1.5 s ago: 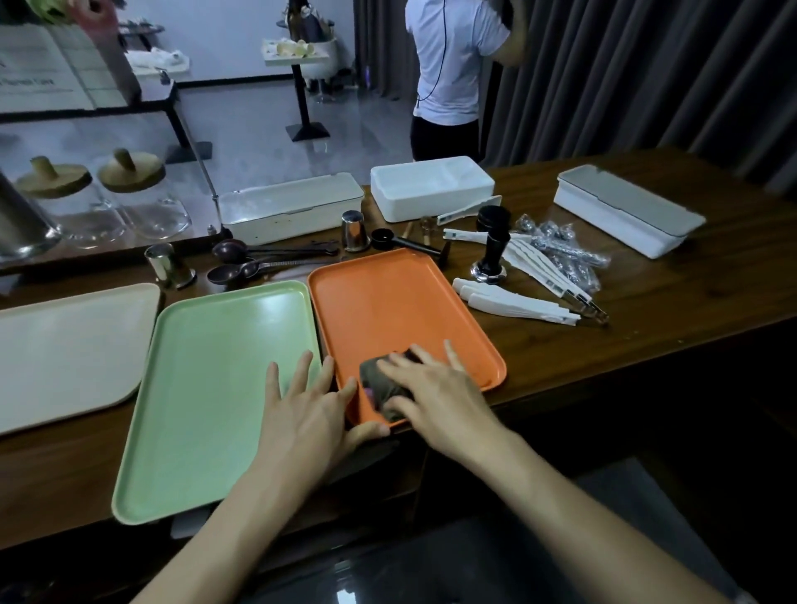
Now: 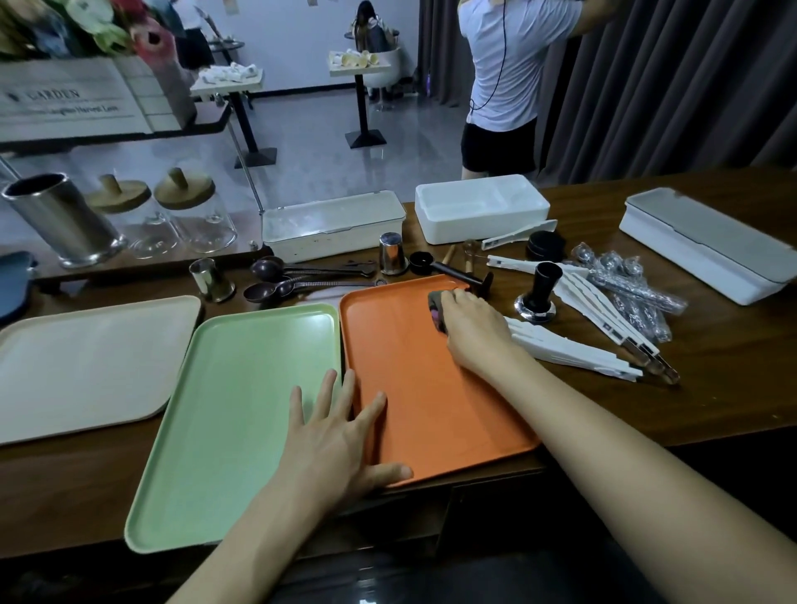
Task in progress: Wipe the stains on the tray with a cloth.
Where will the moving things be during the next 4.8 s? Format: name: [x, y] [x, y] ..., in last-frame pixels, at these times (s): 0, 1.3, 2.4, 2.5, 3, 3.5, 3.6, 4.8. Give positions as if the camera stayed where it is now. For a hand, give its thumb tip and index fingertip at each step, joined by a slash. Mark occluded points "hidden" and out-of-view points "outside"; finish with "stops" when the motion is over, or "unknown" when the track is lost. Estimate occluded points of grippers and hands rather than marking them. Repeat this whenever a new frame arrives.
dark gray cloth: [443, 311] [366, 374] [405, 446] [442, 436] [457, 367] [366, 319] [361, 337] [417, 418]
left hand: [412, 471]/[383, 385] [405, 455]/[355, 366] [404, 488]/[367, 378] [405, 490]/[368, 380] [401, 491]/[369, 385] [400, 485]/[368, 383] [400, 485]/[366, 385] [390, 404]/[368, 364]
right hand: [454, 321]/[447, 297] [386, 385]/[358, 353] [432, 445]/[410, 402] [461, 439]/[443, 395] [481, 375]/[467, 338] [385, 327]/[366, 303] [385, 348]/[363, 321] [442, 380]/[426, 361]

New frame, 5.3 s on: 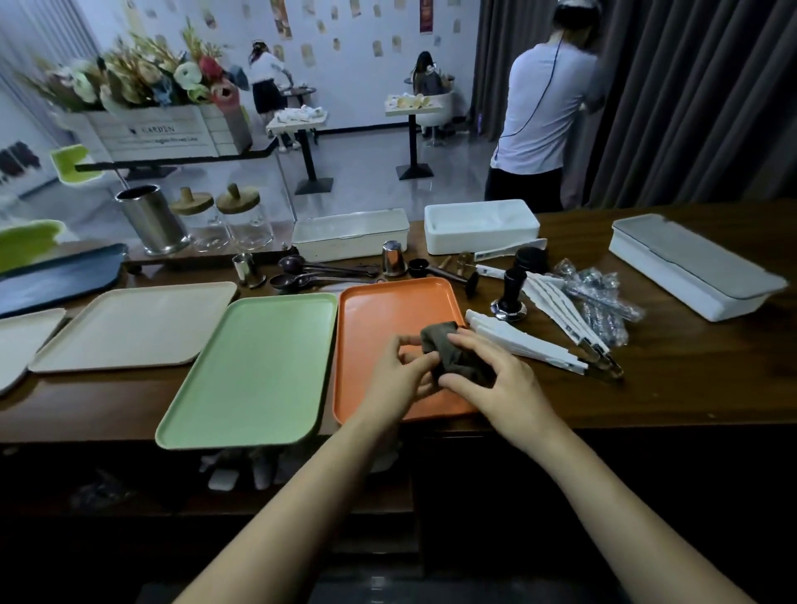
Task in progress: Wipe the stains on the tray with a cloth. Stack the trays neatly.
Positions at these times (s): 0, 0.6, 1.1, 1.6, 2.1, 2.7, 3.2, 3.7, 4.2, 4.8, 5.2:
dark gray cloth: [453, 354] [513, 383] [441, 372] hidden hidden hidden hidden hidden hidden hidden hidden
beige tray: [22, 346] [22, 346] [22, 346] [22, 346] [22, 346] [22, 346] [22, 346] [22, 346] outside outside outside
dark blue tray: [56, 278] [56, 278] [56, 278] [56, 278] [56, 278] [56, 285] [68, 260] [57, 259] [40, 256] stops
left hand: [437, 358]/[429, 345] [401, 375]/[409, 356] [187, 398]/[190, 373] [8, 372]/[8, 350] outside outside [30, 267]/[33, 257] [25, 271]/[40, 266] outside outside outside
right hand: [443, 378]/[444, 336] [493, 391]/[500, 360] [248, 385]/[247, 368] [49, 361]/[46, 351] outside/[6, 279] [67, 281]/[104, 267] [52, 267]/[97, 256] [52, 275]/[97, 265] outside/[25, 319] outside/[15, 356] outside/[20, 346]

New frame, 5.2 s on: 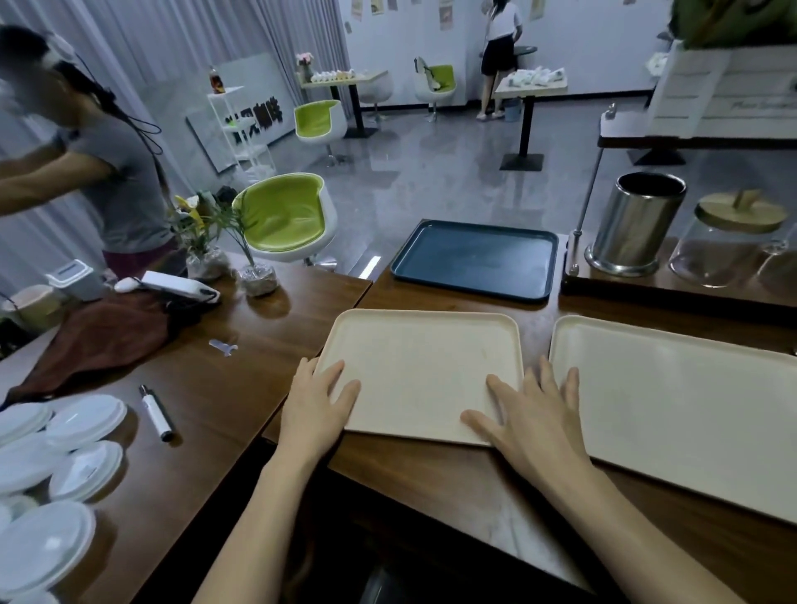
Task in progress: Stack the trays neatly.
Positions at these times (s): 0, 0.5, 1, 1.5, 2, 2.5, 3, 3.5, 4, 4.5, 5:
beige tray: [421, 374] [440, 286] [471, 239] [470, 250] stops
beige tray: [685, 408] [685, 408] [685, 408] [685, 408] [685, 408] [685, 408] [673, 409] [617, 409] [585, 396] [503, 340] [459, 269]
left hand: [355, 379]/[341, 363] [383, 293]/[370, 278] [425, 243]/[413, 236] [426, 251]/[417, 244] [429, 256]/[416, 251] [434, 257]/[415, 246] [600, 385]/[602, 356] [542, 406]/[539, 380] [515, 392]/[491, 376] [443, 340]/[431, 336] [406, 267]/[397, 262]
right hand: [467, 407]/[489, 380] [487, 310]/[506, 303] [501, 254]/[518, 255] [505, 267]/[521, 282] [501, 268]/[522, 267] [505, 281]/[521, 262] [710, 413]/[727, 379] [734, 467]/[733, 455] [681, 446]/[693, 435] [560, 375]/[587, 389] [505, 282]/[521, 292]

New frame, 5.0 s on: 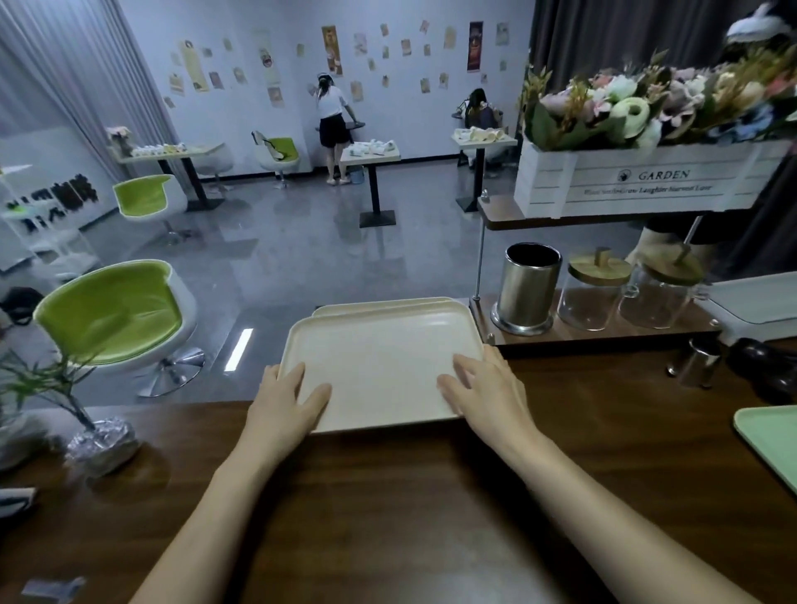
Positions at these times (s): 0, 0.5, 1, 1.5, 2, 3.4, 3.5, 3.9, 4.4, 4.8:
light green tray: [772, 438] [772, 438] [772, 438] [772, 438] [772, 438] [772, 438] [772, 438] outside outside [780, 511]
beige tray: [384, 366] [381, 339] stops
left hand: [327, 382]/[311, 375] [330, 346]/[314, 337] [327, 344]/[312, 336] [334, 345]/[321, 337] [329, 349]/[323, 346] [587, 437]/[587, 419] [652, 455]/[649, 435] outside/[789, 470] [725, 529]/[742, 494] [703, 576]/[730, 548]
right hand: [442, 376]/[457, 380] [435, 345]/[447, 356] [436, 346]/[445, 355] [433, 349]/[450, 356] [420, 347]/[450, 334] [660, 456]/[654, 415] [741, 482]/[730, 438] outside outside outside

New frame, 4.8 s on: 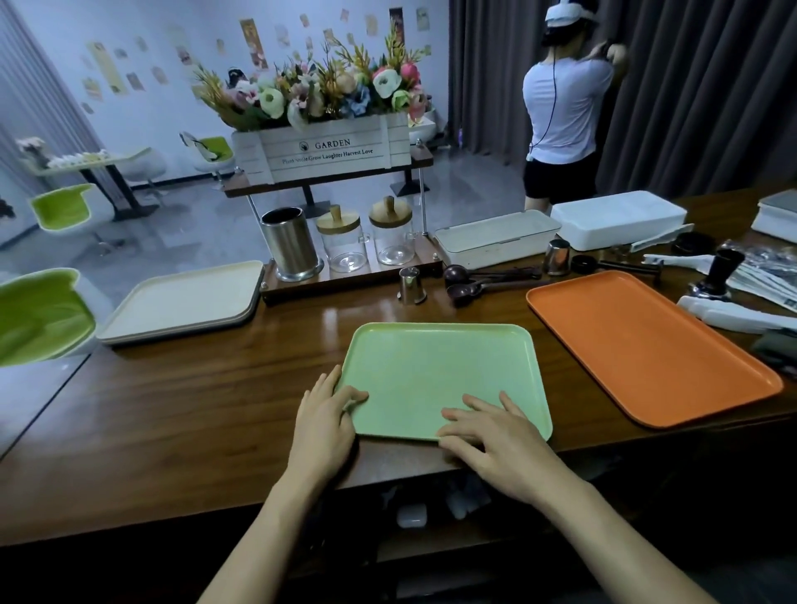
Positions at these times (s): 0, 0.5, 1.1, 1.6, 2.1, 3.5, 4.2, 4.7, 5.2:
orange tray: [648, 341] [648, 341] [648, 341] [648, 341] [648, 341] [648, 341] [648, 341] [643, 342] [579, 365]
light green tray: [442, 380] [435, 376] [423, 380] [366, 386] [216, 358] [185, 298] stops
left hand: [337, 417]/[365, 399] [332, 419]/[361, 393] [358, 398]/[341, 375] [303, 399]/[296, 388] [156, 375]/[154, 364] [136, 311]/[139, 306] [241, 332]/[245, 322] [474, 361]/[475, 349] [493, 371]/[475, 341]
right hand: [444, 435]/[434, 433] [485, 396]/[513, 362] [484, 396]/[500, 365] [426, 385]/[443, 365] [273, 361]/[298, 340] [210, 300]/[241, 288] [290, 334]/[300, 319] [553, 360]/[564, 334] [568, 393]/[555, 392]

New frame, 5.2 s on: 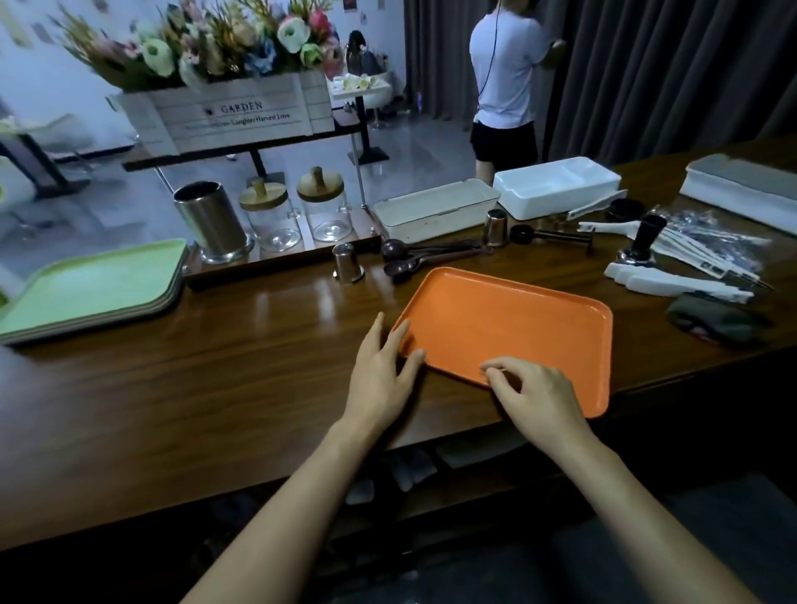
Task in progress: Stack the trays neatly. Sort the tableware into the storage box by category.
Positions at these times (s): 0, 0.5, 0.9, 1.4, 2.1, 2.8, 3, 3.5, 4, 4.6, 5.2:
orange tray: [511, 336] [502, 347] [468, 353] [227, 380] [59, 301] [107, 284] stops
left hand: [422, 349]/[405, 319] [423, 357]/[409, 330] [401, 369]/[376, 346] [165, 419]/[139, 407] outside [22, 300]/[23, 299] [25, 300]/[25, 300] [65, 311]/[47, 305] [305, 321]/[302, 306] [417, 223]/[410, 208] [416, 205]/[402, 199]
right hand: [492, 368]/[481, 367] [550, 367]/[568, 350] [517, 372]/[537, 353] [284, 389]/[309, 354] [87, 306]/[126, 291] [139, 281]/[154, 282] [139, 277]/[155, 270] [166, 319]/[175, 298] [347, 316]/[339, 309] [489, 210]/[481, 206] [490, 190]/[489, 190]

